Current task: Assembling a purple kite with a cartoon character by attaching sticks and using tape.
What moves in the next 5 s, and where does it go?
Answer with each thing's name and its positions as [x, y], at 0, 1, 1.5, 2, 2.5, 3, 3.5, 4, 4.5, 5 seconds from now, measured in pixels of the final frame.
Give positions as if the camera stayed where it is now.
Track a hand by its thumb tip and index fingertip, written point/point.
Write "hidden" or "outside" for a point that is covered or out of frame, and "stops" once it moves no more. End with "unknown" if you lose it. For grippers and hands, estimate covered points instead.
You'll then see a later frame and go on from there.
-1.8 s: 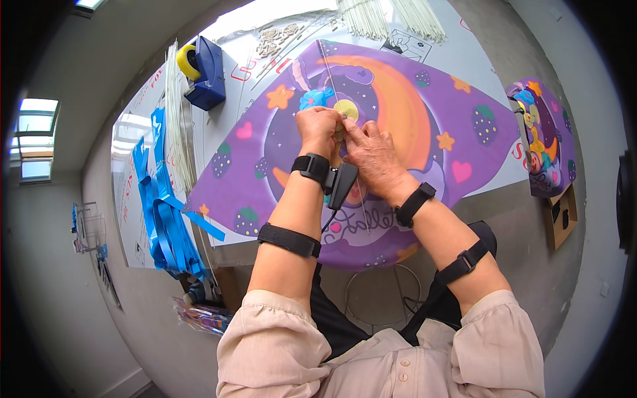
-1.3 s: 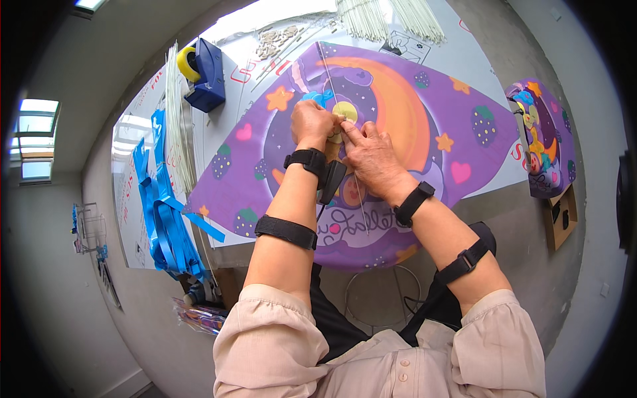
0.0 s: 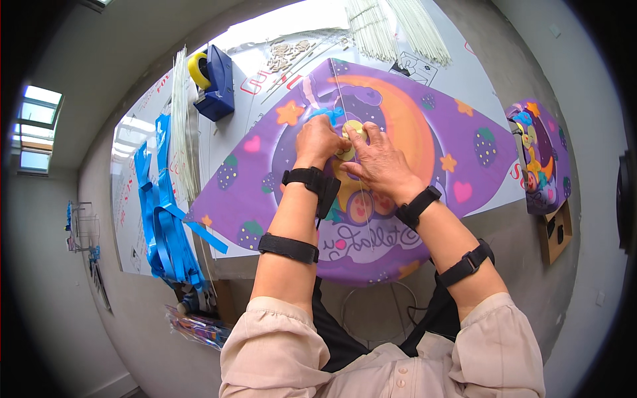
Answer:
thin white kite spine stick: [343, 107] [356, 154] [358, 157] stops
left hand: [348, 144]/[329, 138] [336, 137]/[346, 109] [346, 141]/[347, 109] [347, 141]/[343, 107] [338, 143]/[339, 111] [337, 140]/[342, 117] [325, 126]/[318, 107] [216, 115]/[217, 119] [201, 90]/[198, 92] [201, 96]/[199, 97]
right hand: [348, 168]/[354, 129] [359, 182]/[355, 141] [362, 184]/[357, 149] [367, 178]/[356, 151] [371, 172]/[358, 149] [366, 187]/[357, 157] [368, 199]/[359, 161] [372, 201]/[363, 162] stops

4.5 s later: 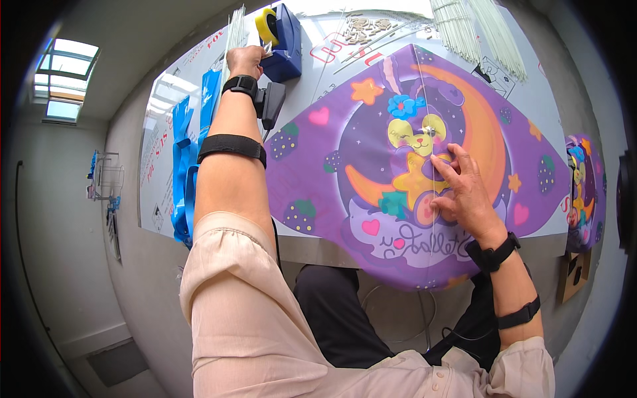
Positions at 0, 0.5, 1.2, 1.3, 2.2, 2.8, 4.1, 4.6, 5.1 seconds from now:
thin white kite spine stick: [431, 154] [431, 156] [424, 156] [423, 155] [434, 170] [433, 171] [433, 166] [431, 154] [422, 119]
left hand: [263, 49]/[259, 52] [263, 55]/[260, 56] [271, 59]/[273, 61] [253, 72]/[254, 74] [424, 244]/[423, 246] [421, 241]/[420, 244] [422, 237]/[409, 240] [332, 157]/[326, 161] [256, 82]/[256, 83]

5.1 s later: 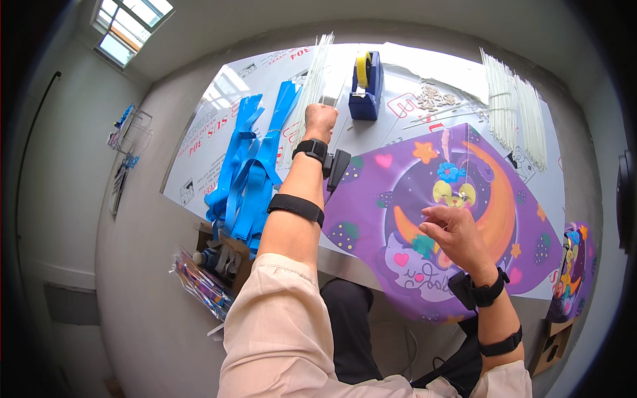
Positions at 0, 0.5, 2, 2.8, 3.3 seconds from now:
left hand: [337, 110]/[336, 111] [285, 175]/[279, 168] [349, 102]/[351, 104] [359, 81]/[356, 84] [361, 84]/[356, 87]
right hand: [425, 227]/[427, 214] [400, 247]/[402, 235] [459, 212]/[460, 207] [397, 130]/[399, 132] [388, 116]/[390, 114]

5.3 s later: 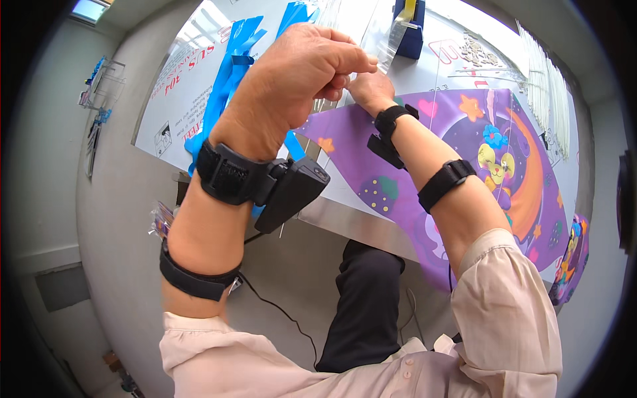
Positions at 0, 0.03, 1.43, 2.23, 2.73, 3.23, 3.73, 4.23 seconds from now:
clear tape strip: [390, 42] [388, 43] [403, 39] [403, 51] [389, 61] [373, 84] [389, 50] [378, 62]
long thin white stick: hidden hidden [376, 161] [373, 153] [373, 153] [373, 153] [378, 145] [387, 133]
left hand: [371, 61]/[368, 64] [370, 61]/[368, 64] [382, 58]/[375, 62] [383, 83]/[375, 86] [369, 93]/[367, 99] [370, 84]/[370, 90] [370, 82]/[370, 86] [368, 76]/[364, 83]
right hand: [353, 82]/[356, 78] [352, 80]/[354, 77] [369, 167]/[373, 175] [385, 114]/[395, 123] [407, 36]/[419, 35] [410, 52]/[415, 49] [365, 220]/[359, 217] [359, 204]/[355, 202]

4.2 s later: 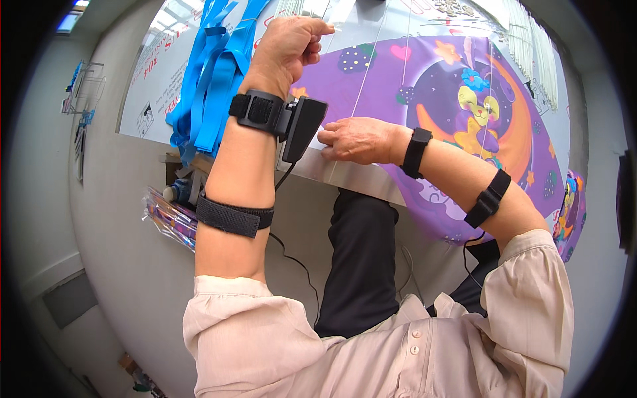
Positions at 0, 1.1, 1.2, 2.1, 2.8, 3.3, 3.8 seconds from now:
clear tape strip: [340, 12] [354, 23] [347, 37] [323, 101] [349, 54] [348, 57] [348, 62]
left hand: [332, 26]/[329, 32] [342, 71]/[340, 78] [332, 90]/[331, 97] [318, 190]/[312, 204] [317, 210]/[312, 221] [315, 219]/[312, 228] [316, 215]/[313, 224]
right hand: [339, 154]/[334, 153] outside outside outside outside outside outside

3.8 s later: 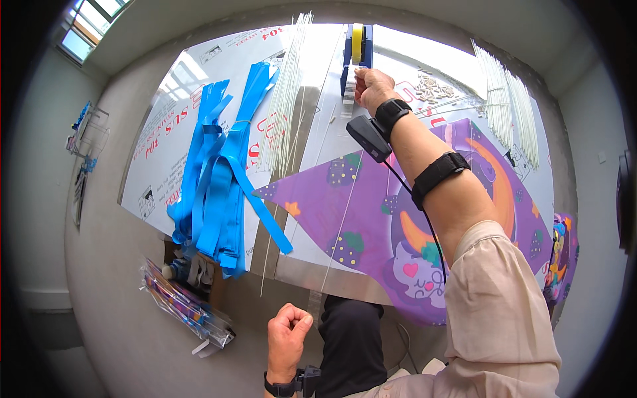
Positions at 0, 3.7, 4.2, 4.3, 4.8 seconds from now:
clear tape strip: [334, 174] [458, 224] [489, 214] [489, 215] [473, 180]
left hand: [311, 317]/[308, 325] [437, 294]/[433, 289] [434, 294]/[429, 286] [437, 295]/[432, 289] [436, 305]/[445, 286]

